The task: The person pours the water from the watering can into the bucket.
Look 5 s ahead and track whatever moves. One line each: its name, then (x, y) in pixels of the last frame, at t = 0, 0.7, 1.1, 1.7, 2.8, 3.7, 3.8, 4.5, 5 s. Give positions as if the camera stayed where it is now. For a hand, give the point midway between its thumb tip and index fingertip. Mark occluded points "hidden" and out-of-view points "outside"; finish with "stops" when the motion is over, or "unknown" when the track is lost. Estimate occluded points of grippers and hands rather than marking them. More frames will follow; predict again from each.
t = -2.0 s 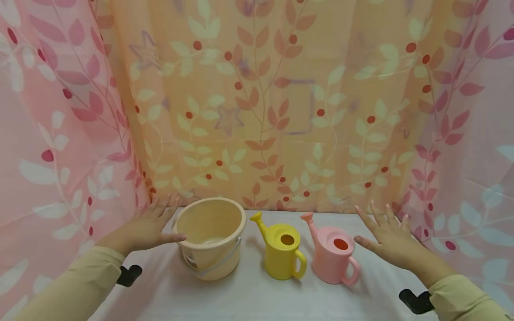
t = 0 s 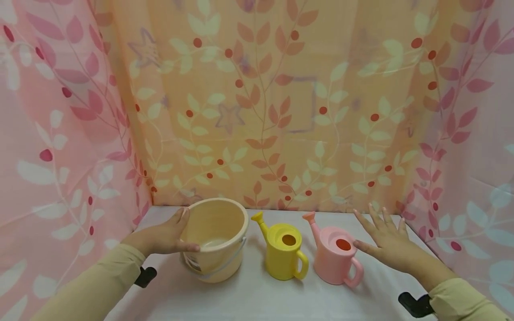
yellow watering can: (284, 253) (284, 253) (284, 253) (284, 253) (283, 253) (287, 256) (288, 256) (293, 252) (297, 242)
right hand: (355, 226) (334, 227) (316, 237) (306, 244) (297, 262) (304, 264) (305, 263) (313, 259) (318, 249)

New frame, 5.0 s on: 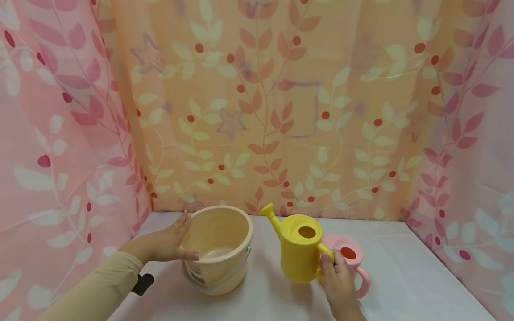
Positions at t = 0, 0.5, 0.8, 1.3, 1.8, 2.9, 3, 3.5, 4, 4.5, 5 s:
yellow watering can: (300, 250) (309, 233) (310, 229) (306, 226) (297, 228) (285, 217) (285, 216) (282, 214) (282, 215) (279, 216) (278, 215)
right hand: (323, 257) (337, 240) (340, 233) (335, 226) (324, 223) (302, 205) (301, 204) (299, 201) (295, 199) (293, 201) (287, 198)

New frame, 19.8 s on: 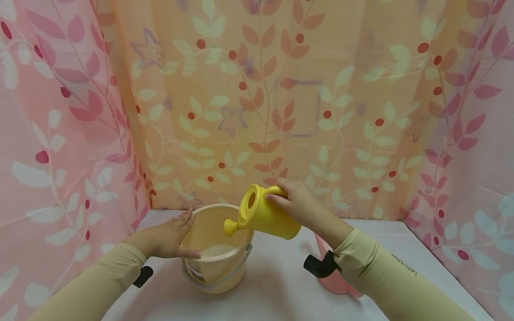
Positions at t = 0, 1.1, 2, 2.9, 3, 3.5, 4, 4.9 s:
right hand: (271, 200) (270, 201) (267, 201) (264, 201) (263, 201) (261, 201) stops

